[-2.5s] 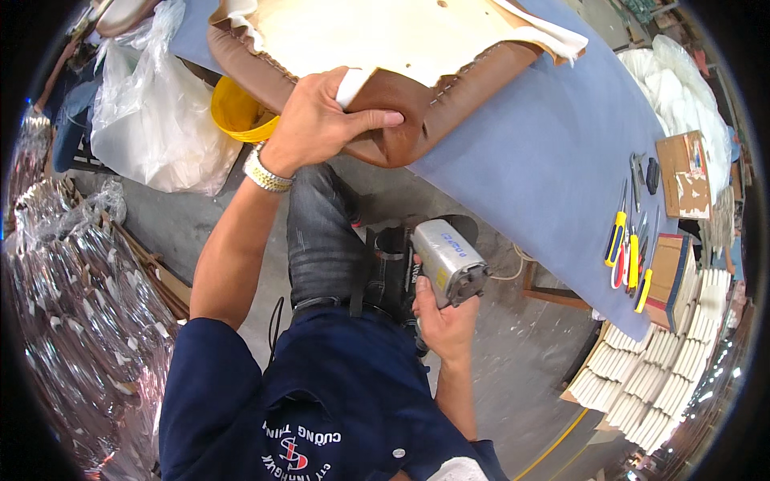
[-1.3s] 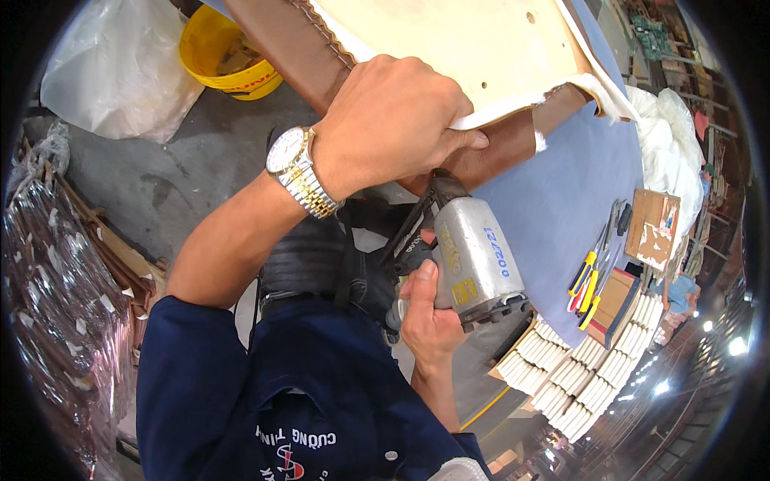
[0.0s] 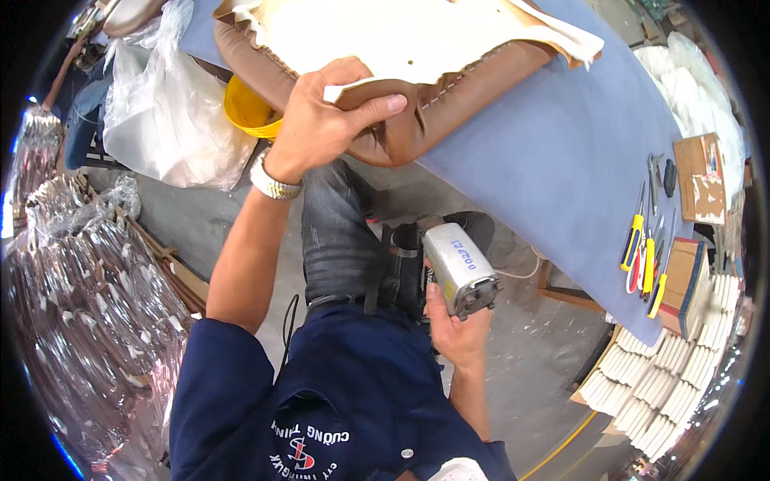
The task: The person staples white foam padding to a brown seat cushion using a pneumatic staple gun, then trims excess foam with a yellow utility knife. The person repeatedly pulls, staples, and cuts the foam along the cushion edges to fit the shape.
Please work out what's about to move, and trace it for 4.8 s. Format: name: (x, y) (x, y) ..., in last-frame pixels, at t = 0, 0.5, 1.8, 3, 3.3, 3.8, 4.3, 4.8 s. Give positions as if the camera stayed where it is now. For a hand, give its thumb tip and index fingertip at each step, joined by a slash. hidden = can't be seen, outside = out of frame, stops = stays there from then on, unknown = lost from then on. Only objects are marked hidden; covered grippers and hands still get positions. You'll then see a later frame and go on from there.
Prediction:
brown seat cushion with plywood base and white foam: (397, 42) (397, 42) (384, 55) (401, 30) (383, 30) (381, 41) (378, 41) (381, 48)
silver pneumatic staple gun: (455, 272) (459, 241) (470, 210) (474, 236) (469, 225) (450, 220) (451, 208) (458, 189)
left hand: (414, 110)/(394, 81) (407, 103)/(373, 89) (406, 105)/(410, 81) (404, 97)/(358, 76) (388, 111)/(348, 88) (390, 90)/(366, 88) (398, 89)/(374, 86) (398, 94)/(375, 90)
right hand: (424, 291)/(433, 271) (424, 259)/(445, 222) (423, 225)/(430, 198) (442, 257)/(457, 225) (435, 248)/(456, 209) (414, 234)/(425, 195) (411, 226)/(417, 189) (418, 204)/(419, 179)

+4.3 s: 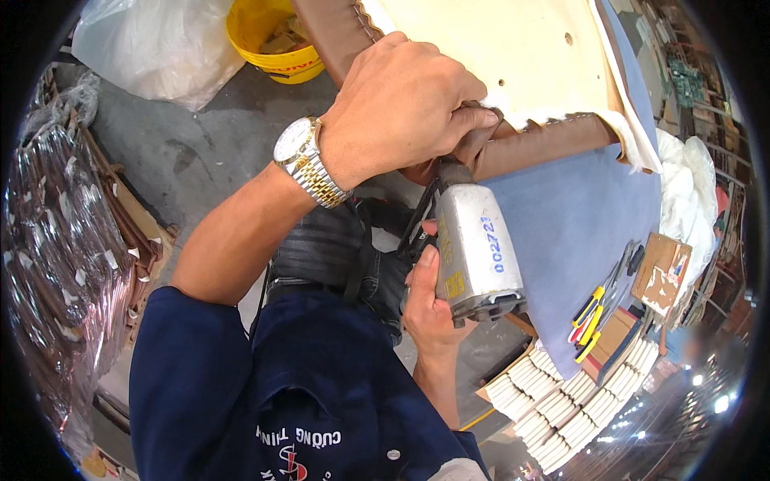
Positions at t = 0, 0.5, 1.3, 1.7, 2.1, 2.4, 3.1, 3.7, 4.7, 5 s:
brown seat cushion with plywood base and white foam: (493, 54) (492, 64) (505, 19) (532, 30) (509, 28) (502, 30) (494, 32) (526, 22) outside outside
silver pneumatic staple gun: (469, 250) (486, 239) (585, 236) stops
yellow and blue handled screwdriver: (592, 301) (592, 301) (601, 294) (623, 305) (533, 253) (542, 251) (470, 233) (452, 218) (478, 306) (589, 320)
left hand: (488, 123)/(456, 98) (485, 128)/(455, 102) (477, 100)/(439, 57) (486, 114)/(438, 69) (445, 101)/(435, 65) (447, 105)/(439, 72) (435, 110)/(433, 91) (439, 95)/(434, 70) (492, 119)/(497, 88) (489, 123)/(510, 78)
right hand: (426, 257)/(452, 230) (448, 246)/(460, 223) (594, 281)/(606, 278) (594, 301)/(613, 290) (512, 269)/(524, 237) (525, 282)/(528, 237) (453, 259)/(467, 228) (453, 221)/(434, 190) (473, 310)/(488, 289) (577, 317)/(588, 310)

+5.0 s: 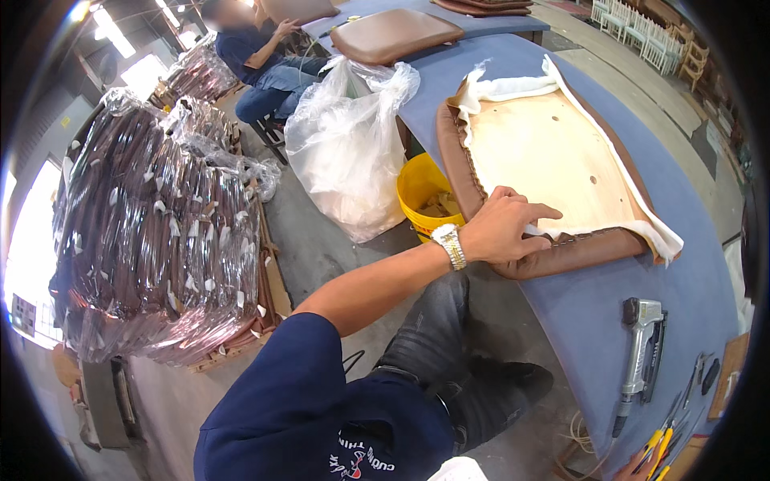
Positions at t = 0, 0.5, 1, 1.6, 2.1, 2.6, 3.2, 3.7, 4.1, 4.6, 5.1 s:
brown seat cushion with plywood base and white foam: (544, 165) (561, 174) (541, 177) (544, 193) (539, 197) (539, 210) (553, 192) (547, 194) (543, 196) (538, 203) (548, 195)
silver pneumatic staple gun: (640, 346) (646, 332) (640, 375) (531, 336) (525, 335) (541, 332) (509, 362) (523, 336) (520, 323) (528, 327) (526, 298)
yellow and blue handled screwdriver: (654, 443) (667, 409) stops
left hand: (545, 248)/(557, 219) (515, 259)/(508, 228) (518, 259)/(512, 231) (530, 239)/(514, 231) (527, 241)/(515, 237) (526, 252)/(512, 243) (530, 245)/(522, 216) (521, 225)/(512, 217) (521, 225)/(512, 220) (518, 234)/(504, 231) (508, 222)/(512, 212)
right hand: (643, 446)/(657, 441) (632, 357)/(654, 345) (619, 376)/(633, 369) (492, 350)/(511, 336) (484, 347)/(505, 329) (498, 350)/(523, 326) (483, 369)/(500, 358) (487, 341)/(503, 330) (486, 332)/(515, 308) (490, 335)/(518, 312) (501, 322)/(521, 300)

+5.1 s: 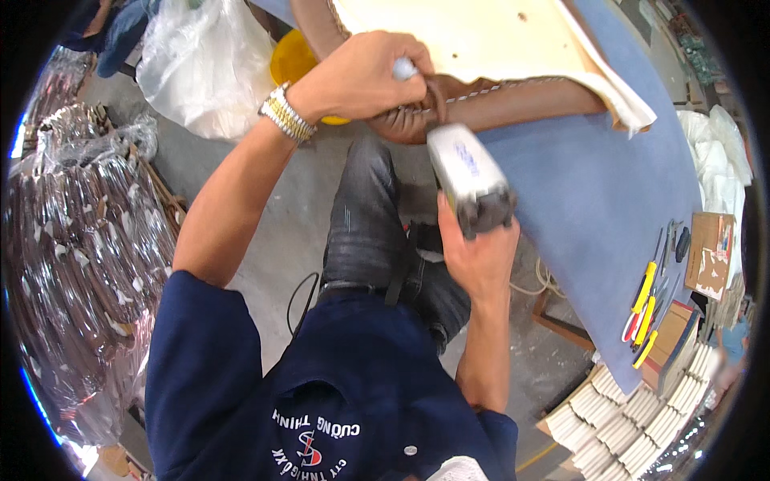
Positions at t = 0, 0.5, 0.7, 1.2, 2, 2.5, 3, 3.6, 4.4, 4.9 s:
brown seat cushion with plywood base and white foam: (469, 42) (456, 38) (459, 41) (454, 49) (454, 37) (453, 39) (447, 21) (458, 1) (447, 49) (474, 32)
silver pneumatic staple gun: (467, 178) (480, 215) (469, 208) (468, 201) (491, 185) (487, 162) (645, 229) (639, 248) stops
left hand: (419, 85)/(422, 70) (439, 95)/(410, 88) (441, 95)/(421, 87) (445, 100)/(416, 96) (444, 95)/(429, 87) (436, 84)/(422, 84) (367, 136)/(369, 116) (372, 125)/(380, 113) (259, 95)/(275, 79) (385, 149)/(438, 102)
right hand: (441, 216)/(462, 184) (438, 235)/(456, 213) (428, 231)/(452, 202) (425, 226)/(458, 185) (452, 214)/(468, 193) (461, 197)/(476, 175) (637, 235)/(654, 225) (627, 97)/(613, 84) (562, 252)/(550, 219) (574, 214)/(587, 195)

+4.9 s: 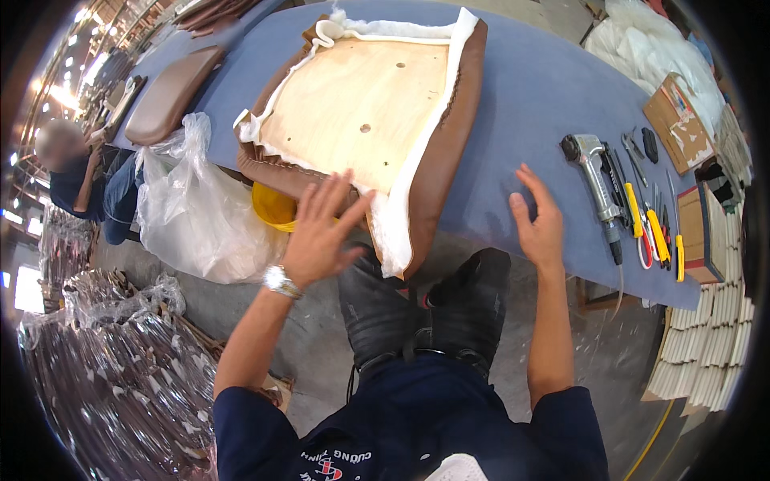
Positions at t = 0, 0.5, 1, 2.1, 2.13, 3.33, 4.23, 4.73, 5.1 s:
brown seat cushion with plywood base and white foam: (361, 120) (376, 93) (334, 76) (389, 107) (390, 104) (383, 145) (380, 143) (374, 128) (372, 136)
silver pneumatic staple gun: (597, 180) (597, 180) (597, 180) (597, 180) (597, 180) (564, 266) (504, 283) (460, 312) (477, 294)
left hand: (352, 236)/(364, 184) (389, 227)/(383, 203) (174, 17)/(216, 12) (479, 243)/(466, 211) (480, 243)/(468, 211) (447, 213)/(442, 204) (390, 203)/(395, 157) (423, 229)/(387, 157) (440, 235)/(408, 202)
right hand: (512, 198)/(517, 176) (412, 243)/(417, 147) (281, 146)/(291, 31) (458, 193)/(470, 196) (458, 193)/(471, 198) (542, 287)/(555, 270) (483, 306)/(485, 291) (456, 333)/(469, 293) (472, 314)/(483, 283)

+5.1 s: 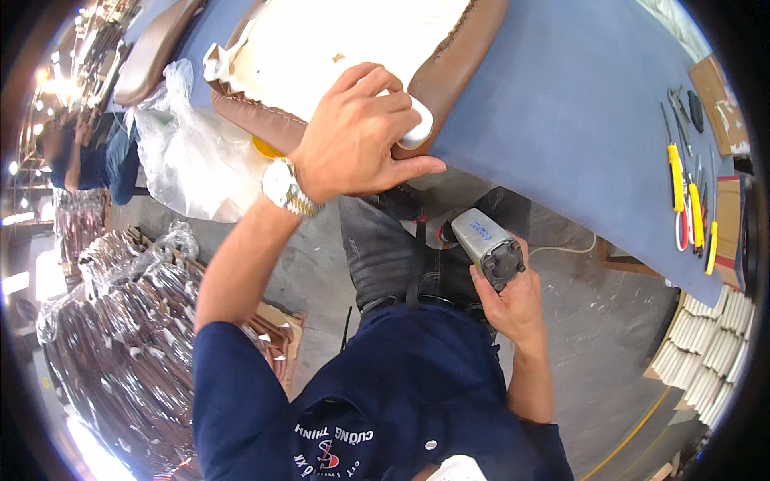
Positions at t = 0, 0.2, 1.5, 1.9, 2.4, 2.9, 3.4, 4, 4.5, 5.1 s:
brown seat cushion with plywood base and white foam: (349, 54) (342, 60) (326, 70) (329, 60) (331, 69) (323, 67) (326, 71) (327, 72) (322, 73) (338, 73)
silver pneumatic staple gun: (485, 247) (492, 236) (507, 240) (492, 168) (452, 122) (463, 146) (448, 122) (444, 136) (471, 162) (445, 135)
left hand: (437, 173)/(396, 131) (419, 143)/(380, 137) (378, 139)/(342, 139) (402, 106)/(382, 102) (415, 101)/(399, 106) (396, 113)/(380, 113) (397, 98)/(384, 100) (402, 103)/(377, 105) (388, 120)/(371, 112) (401, 118)/(400, 103)
right hand: (475, 271)/(492, 235) (473, 270)/(486, 233) (496, 256)/(495, 237) (488, 189)/(489, 177) (462, 150)/(460, 122) (467, 171)/(467, 155) (457, 159)/(456, 128) (451, 167)/(452, 141) (467, 189)/(471, 153) (463, 166)/(458, 136)

